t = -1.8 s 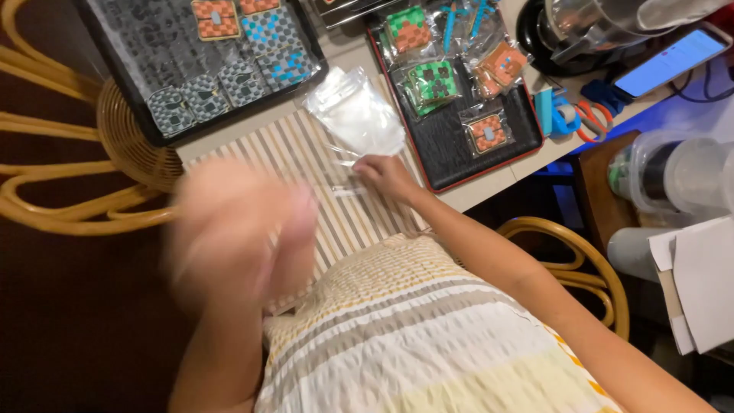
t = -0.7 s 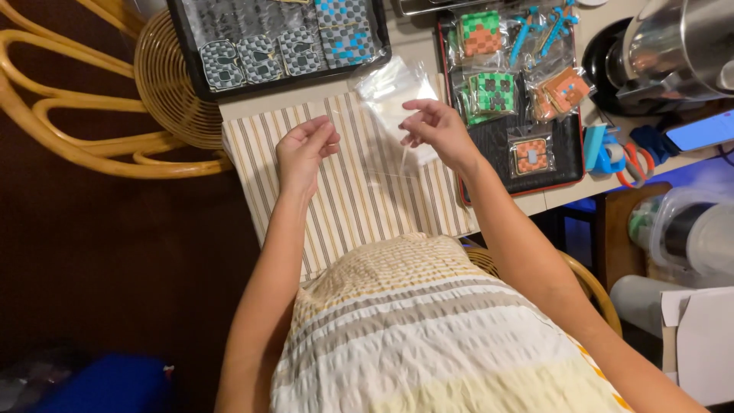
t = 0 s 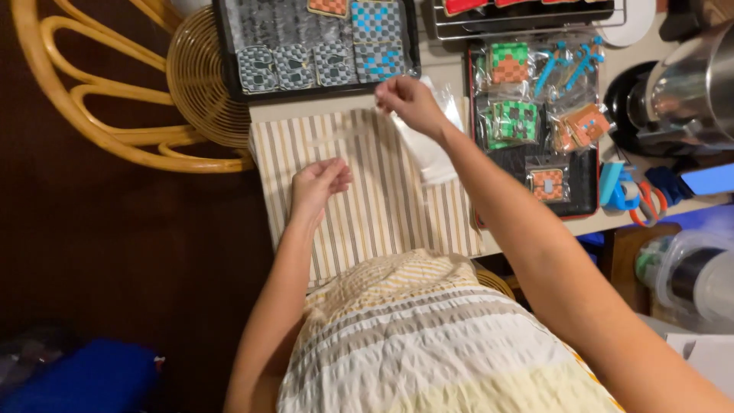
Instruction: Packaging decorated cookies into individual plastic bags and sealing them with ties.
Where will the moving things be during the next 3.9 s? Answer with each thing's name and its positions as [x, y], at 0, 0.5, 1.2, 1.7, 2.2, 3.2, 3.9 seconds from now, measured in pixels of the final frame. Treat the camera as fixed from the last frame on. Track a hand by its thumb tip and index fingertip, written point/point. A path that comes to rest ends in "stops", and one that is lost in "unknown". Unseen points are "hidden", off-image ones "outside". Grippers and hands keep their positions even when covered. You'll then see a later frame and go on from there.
orange chest cookie: [328, 6] [328, 6] [321, 28] [338, 97] [395, 163] [399, 157] [382, 160]
clear plastic bag: [338, 151] [315, 166] [300, 154] [320, 150] [346, 170] [406, 161] [382, 157]
left hand: [339, 162]/[343, 162] [321, 178]/[323, 180] [310, 162]/[312, 163] [335, 158]/[333, 156] [347, 169]/[341, 168] [356, 174]/[305, 114] [330, 173]/[371, 135]
right hand: [377, 92]/[375, 95] [319, 69]/[320, 35] [330, 42]/[331, 6] [341, 115]/[341, 75] [395, 153]/[390, 138] [422, 153]/[414, 140] [405, 137]/[403, 122]

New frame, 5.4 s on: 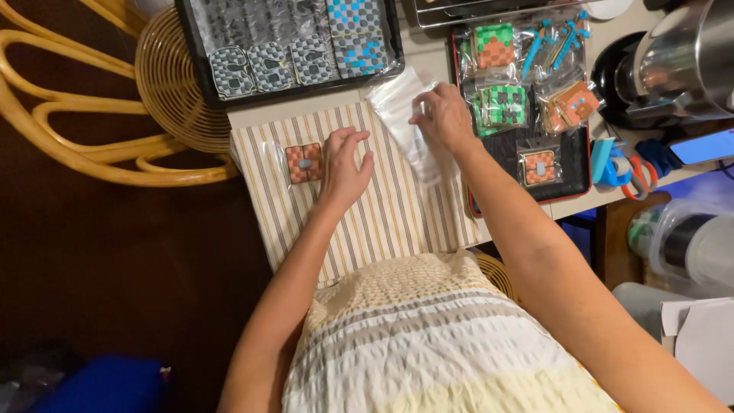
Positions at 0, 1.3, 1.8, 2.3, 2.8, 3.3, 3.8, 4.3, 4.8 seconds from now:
orange chest cookie: hidden outside outside [396, 103] [408, 196] [399, 215] [406, 177] [382, 180] [389, 195]
clear plastic bag: [415, 132] [238, 121] [235, 108] [296, 104] [338, 160] [366, 195] [396, 189] [385, 188] [393, 202]
left hand: [367, 153]/[361, 132] [254, 111]/[261, 113] [249, 91]/[255, 92] [313, 92]/[314, 90] [367, 180]/[366, 172] [388, 219]/[399, 196] [318, 173]/[388, 163] [314, 175]/[388, 153] [338, 176]/[405, 168]
right hand: [411, 119]/[418, 96] outside outside [407, 117]/[422, 102] [421, 188]/[403, 192] [413, 207]/[392, 202] [414, 181]/[418, 158] [450, 155]/[433, 155] [428, 188]/[417, 190]

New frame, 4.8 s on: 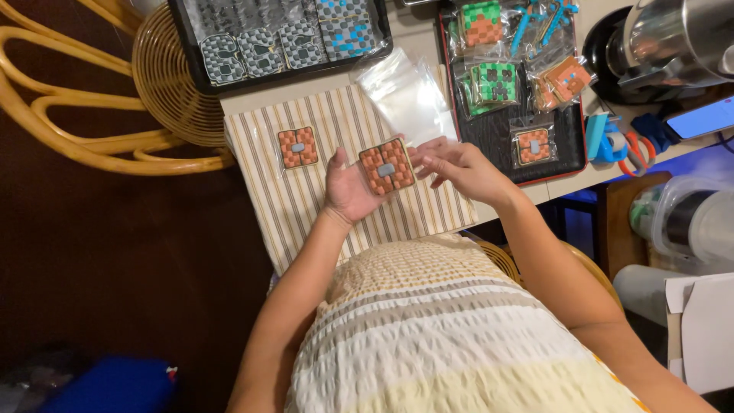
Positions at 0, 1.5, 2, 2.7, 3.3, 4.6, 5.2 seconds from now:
orange chest cookie: [387, 168] [314, 194] stops
gray patterned cookie: [302, 45] [302, 45] [302, 45] [295, 56] [334, 140] [404, 141] [388, 149]
clear plastic bag: [389, 168] [314, 195] stops
clear plastic bag: hidden [399, 134] [333, 106] [219, 140] [260, 100] [322, 104] [356, 124]
left hand: [334, 148]/[401, 141] [380, 153]/[368, 131] [324, 115]/[327, 110] [232, 142]/[221, 129] [269, 101]/[263, 100] [331, 119]/[323, 113] [351, 126]/[345, 122]
right hand: [425, 158]/[414, 162] [400, 118]/[401, 104] [342, 87]/[336, 50] [292, 60]/[280, 29] [350, 123]/[350, 113] [428, 134]/[423, 126] [409, 147]/[411, 139]

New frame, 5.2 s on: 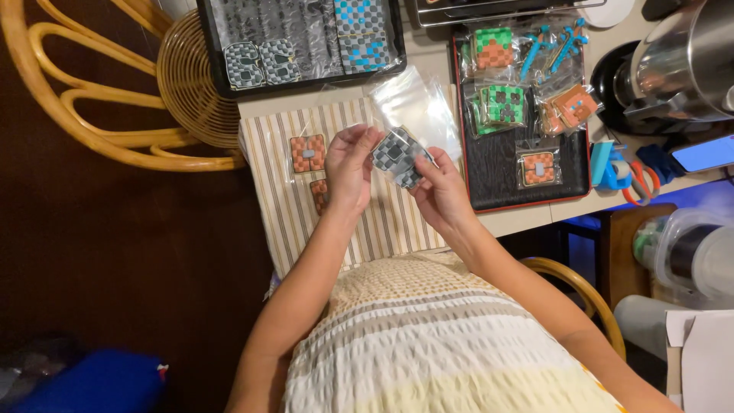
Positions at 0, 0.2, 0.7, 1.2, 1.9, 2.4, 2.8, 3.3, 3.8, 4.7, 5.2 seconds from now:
gray patterned cookie: [401, 157] [405, 151] [394, 154] [375, 142] [351, 149] stops
gray patterned cookie: [280, 61] [280, 61] [280, 61] [280, 61] [280, 61] [280, 61] [280, 61] [272, 74] [268, 50] [348, 123] [369, 144]
clear plastic bag: [373, 132] [384, 127] [394, 154] [375, 144] [345, 140] stops
clear plastic bag: hidden hidden hidden hidden [423, 157] [399, 154] [341, 144] [252, 175] [247, 169] [346, 158] [368, 150]
left hand: [367, 134]/[361, 130] [373, 142]/[367, 132] [403, 167]/[405, 157] [387, 189]/[392, 193] [381, 192]/[374, 190] [389, 152]/[395, 148] [339, 163]/[341, 164] [256, 195]/[251, 201] [254, 191]/[247, 195] [335, 173]/[330, 173] [357, 150]/[366, 151]
right hand: [421, 157]/[423, 149] [424, 154]/[427, 147] [417, 157]/[417, 150] [390, 152]/[390, 145] [424, 160]/[427, 156] [425, 125]/[413, 109] [360, 89]/[347, 107] [261, 88]/[293, 66] [266, 52]/[267, 23] [347, 125]/[329, 97] [381, 90]/[366, 105]

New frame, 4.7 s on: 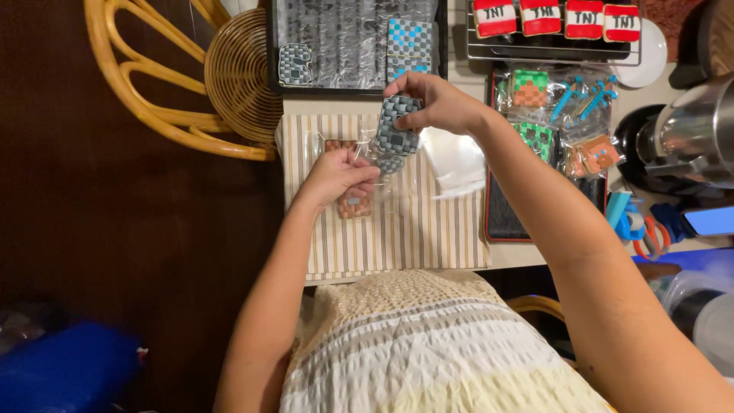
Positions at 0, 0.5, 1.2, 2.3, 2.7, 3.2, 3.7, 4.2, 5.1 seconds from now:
gray patterned cookie: [399, 124] [416, 147] [418, 211] [409, 210] stops
gray patterned cookie: [295, 64] [295, 64] [295, 64] [295, 64] [295, 64] [295, 64] [297, 69] [294, 75] [411, 119]
clear plastic bag: [387, 158] [412, 152] [417, 215] [411, 213] stops
clear plastic bag: hidden hidden hidden [448, 168] [413, 139] [333, 141] [273, 150] [280, 148] [406, 151]
left hand: [375, 170]/[368, 170] [403, 150]/[409, 153] [435, 203]/[426, 185] [425, 176]/[420, 142] [384, 150]/[387, 144] [325, 138]/[331, 140] [270, 158]/[272, 160] [286, 140]/[287, 140] [395, 141]/[394, 146]
right hand: [398, 126]/[386, 96] [442, 96]/[419, 110] [440, 204]/[436, 197] [451, 153]/[451, 149] [428, 137]/[422, 116] [364, 85]/[360, 96] [291, 77]/[291, 37] [295, 68]/[290, 41] [407, 118]/[397, 92]

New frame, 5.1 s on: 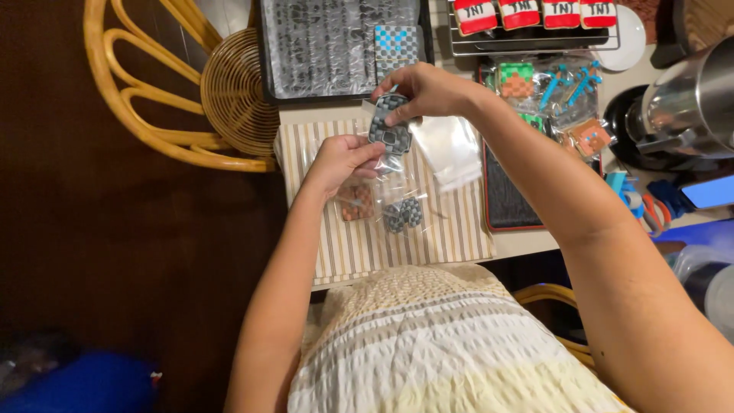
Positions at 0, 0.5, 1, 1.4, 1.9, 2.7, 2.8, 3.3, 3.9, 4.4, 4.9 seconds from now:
gray patterned cookie: [391, 124] [406, 154] [433, 174] [413, 134] [363, 115] [349, 124] stops
blue and gray checkered cookie: [396, 42] [396, 42] [396, 42] [396, 42] [396, 42] [396, 42] [396, 42] [396, 42] [389, 46] [392, 55] [388, 105]
clear plastic bag: [388, 155] [406, 151] [424, 183] [403, 134] [356, 115] [346, 125] stops
clear plastic bag: hidden hidden hidden hidden hidden [443, 155] [414, 124] [376, 128] [255, 145] [245, 137] [233, 117]
left hand: [379, 147]/[380, 151] [399, 129]/[404, 130] [420, 154]/[405, 145] [356, 151]/[355, 146] [336, 182]/[333, 177] [430, 167]/[423, 153] [437, 154]/[432, 141] [372, 142]/[375, 133] [288, 141]/[288, 138] [279, 132]/[279, 130] [280, 110]/[280, 107]
right hand: [388, 123]/[377, 99] [410, 122]/[406, 116] [447, 162]/[439, 157] [440, 137]/[435, 131] [378, 114]/[382, 116] [449, 153]/[452, 143] [441, 159]/[447, 142] [417, 135]/[415, 134] [394, 43]/[389, 23] [397, 63]/[398, 34] [396, 98]/[390, 86]

